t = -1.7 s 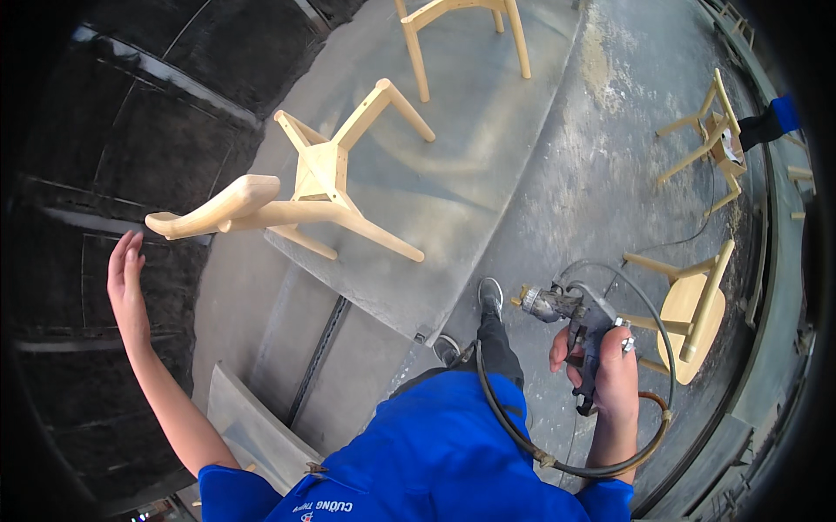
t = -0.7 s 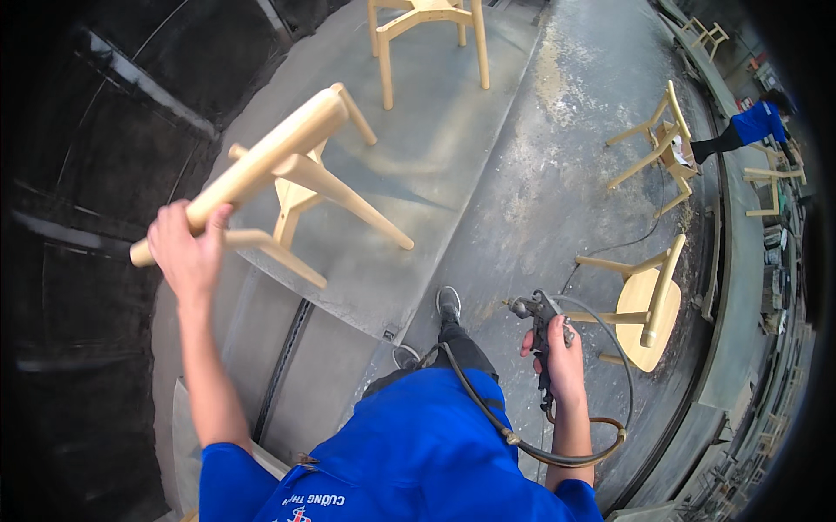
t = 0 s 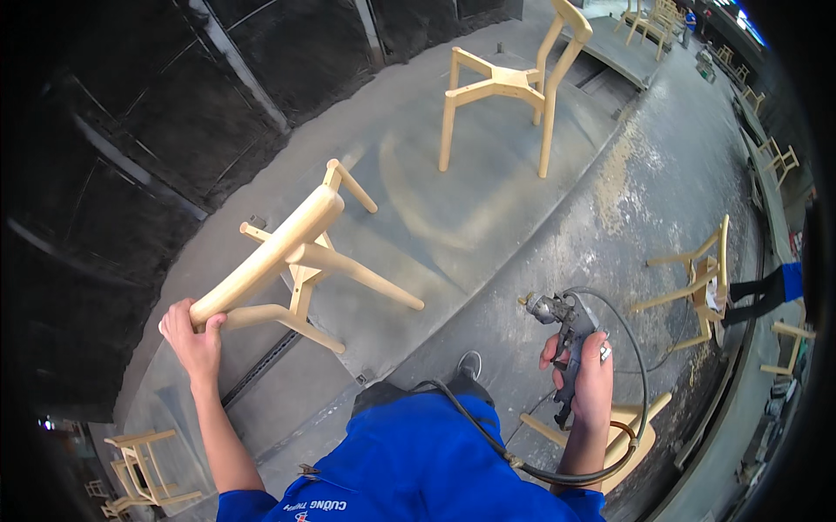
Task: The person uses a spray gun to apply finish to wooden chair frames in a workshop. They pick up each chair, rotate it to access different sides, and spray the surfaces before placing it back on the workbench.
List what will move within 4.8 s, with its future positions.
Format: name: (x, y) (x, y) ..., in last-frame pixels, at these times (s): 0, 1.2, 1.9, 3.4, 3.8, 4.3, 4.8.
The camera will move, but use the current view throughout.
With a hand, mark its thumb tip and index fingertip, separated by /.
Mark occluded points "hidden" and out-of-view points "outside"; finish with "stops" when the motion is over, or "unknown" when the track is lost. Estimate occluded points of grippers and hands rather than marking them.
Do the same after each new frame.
wooden chair frame with cross brace: (308, 261) (253, 142) (324, 125) (254, 158) (222, 173) (200, 204) (196, 218)
metal spray gun with hose: (572, 329) (550, 201) (602, 224) (518, 215) (491, 165) (453, 173) (419, 200)
left hand: (221, 313)/(191, 303) (178, 110)/(170, 111) (171, 116)/(160, 127) (183, 117)/(171, 129) (155, 147)/(151, 160) (129, 204)/(131, 212) (126, 224)/(129, 227)
right hand: (603, 326)/(558, 344) (576, 188)/(550, 222) (611, 206)/(598, 235) (551, 200)/(519, 237) (563, 140)/(492, 213) (517, 134)/(442, 171) (439, 161)/(423, 222)

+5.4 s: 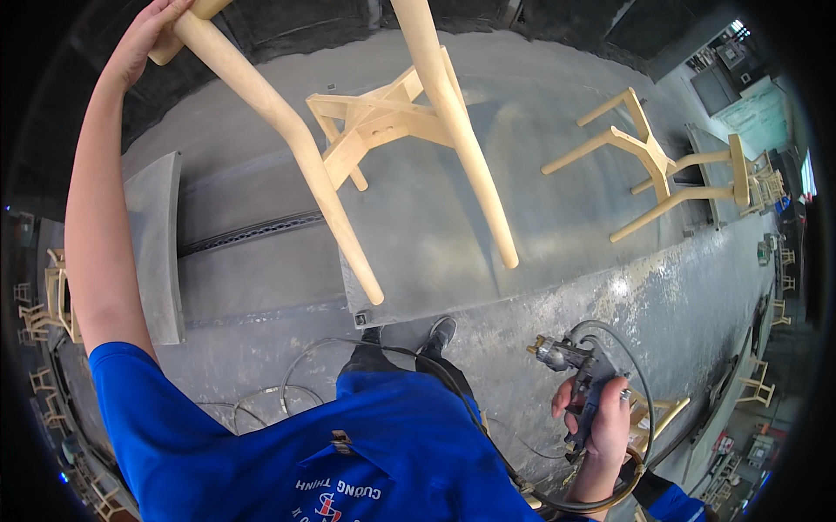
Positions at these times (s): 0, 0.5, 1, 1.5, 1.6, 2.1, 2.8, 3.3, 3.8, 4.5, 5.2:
wooden chair frame with cross brace: (380, 115) (381, 105) (386, 84) (391, 77) (391, 80) (386, 86) (384, 92) (427, 120) (500, 167) (487, 147) (487, 147)
metal spray gun with hose: (587, 371) (561, 399) (577, 438) (573, 436) (567, 427) (531, 401) (509, 452) (514, 502) (466, 478) outside (394, 386)
left hand: outside/(192, 7) outside/(198, 1) outside outside outside outside outside outside (556, 145)/(538, 128) (268, 311)/(271, 315) (304, 304)/(307, 303)
right hand: (628, 376)/(569, 397) (586, 399)/(551, 409) (595, 466)/(566, 424) (571, 455)/(566, 429) (562, 443)/(569, 419) (508, 414)/(541, 387) (469, 496)/(526, 433) outside/(535, 484) (445, 490)/(470, 466) outside (393, 404)/(404, 386)

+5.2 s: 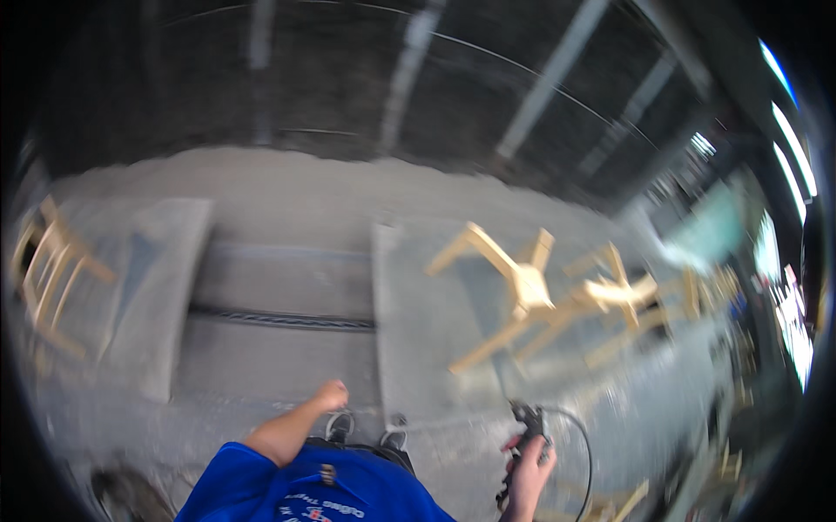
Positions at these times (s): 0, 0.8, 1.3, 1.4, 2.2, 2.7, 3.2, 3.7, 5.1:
metal spray gun with hose: (529, 428) (362, 347) (277, 393) (253, 405) hidden hidden hidden hidden (279, 483)
left hand: (343, 396)/(344, 395) (346, 435)/(341, 423) (273, 470)/(259, 457) (241, 489)/(217, 469) unknown
right hand: (538, 435)/(529, 431) (389, 335)/(368, 345) (277, 394)/(271, 400) (253, 407)/(254, 412) (204, 433)/(209, 421) (118, 448)/(121, 435) (129, 468)/(131, 453) (152, 469)/(152, 451) (269, 493)/(278, 475)

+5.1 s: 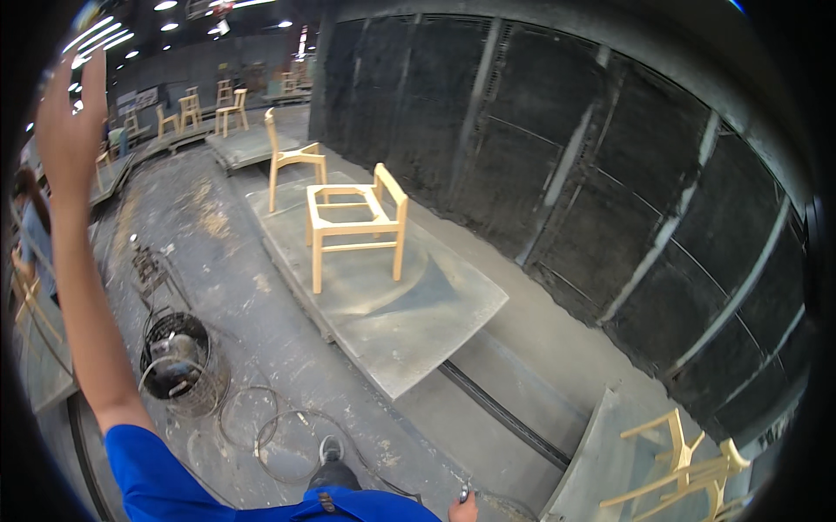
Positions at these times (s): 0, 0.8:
metal spray gun with hose: (465, 492) (377, 407)
right hand: (452, 494)/(465, 487) (359, 419)/(384, 405)

